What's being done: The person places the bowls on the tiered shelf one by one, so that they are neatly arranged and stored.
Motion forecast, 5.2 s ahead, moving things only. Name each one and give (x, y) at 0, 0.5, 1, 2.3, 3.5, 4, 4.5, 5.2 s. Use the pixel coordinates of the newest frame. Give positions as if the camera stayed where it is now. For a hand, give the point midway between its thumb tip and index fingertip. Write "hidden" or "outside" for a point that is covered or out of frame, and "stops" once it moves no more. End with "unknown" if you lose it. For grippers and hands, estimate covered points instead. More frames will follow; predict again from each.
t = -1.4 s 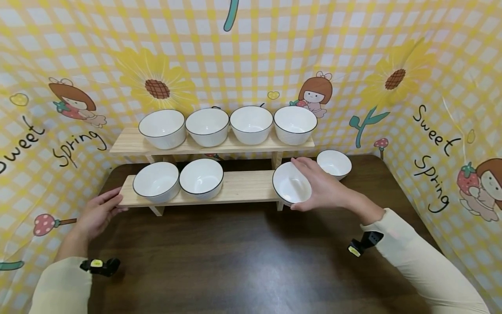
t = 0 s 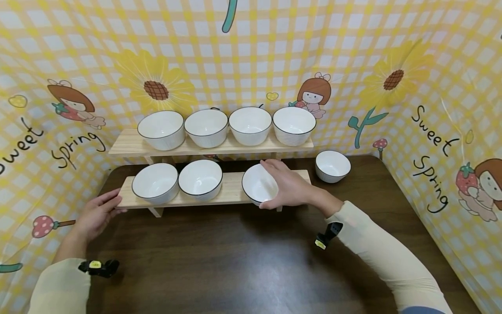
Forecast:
white bowl with black rim: (261, 184) (254, 183) (248, 180) stops
right hand: (252, 182) (244, 180) (239, 177) (234, 174) (241, 179) (258, 190) (279, 192) (307, 181)

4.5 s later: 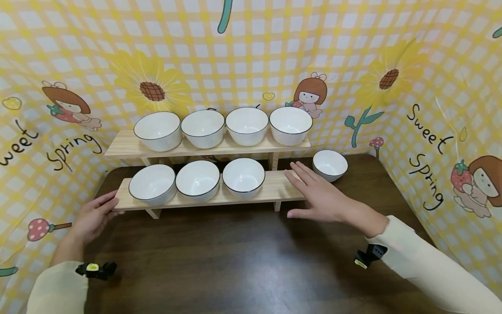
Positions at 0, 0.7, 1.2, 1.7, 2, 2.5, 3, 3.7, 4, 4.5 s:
right hand: (277, 192) (305, 180) (315, 170) (320, 162) stops

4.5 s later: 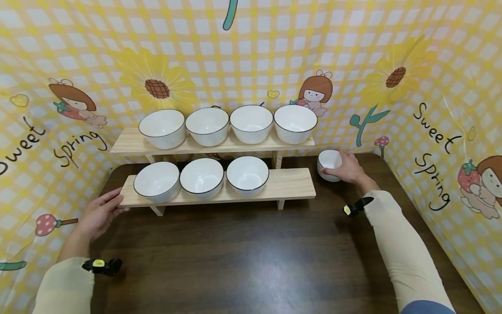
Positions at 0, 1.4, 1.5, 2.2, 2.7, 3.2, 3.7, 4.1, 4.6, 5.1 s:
white bowl with black rim: (332, 165) (341, 168) (340, 169) (328, 174) (313, 175) (299, 176) (292, 177) (289, 177) stops
right hand: (320, 159) (330, 164) (330, 165) (317, 170) (302, 172) (290, 173) (283, 174) (279, 174) stops

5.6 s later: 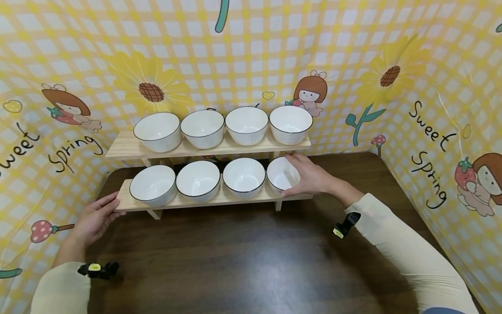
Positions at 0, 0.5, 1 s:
right hand: (274, 173) (282, 165) unknown

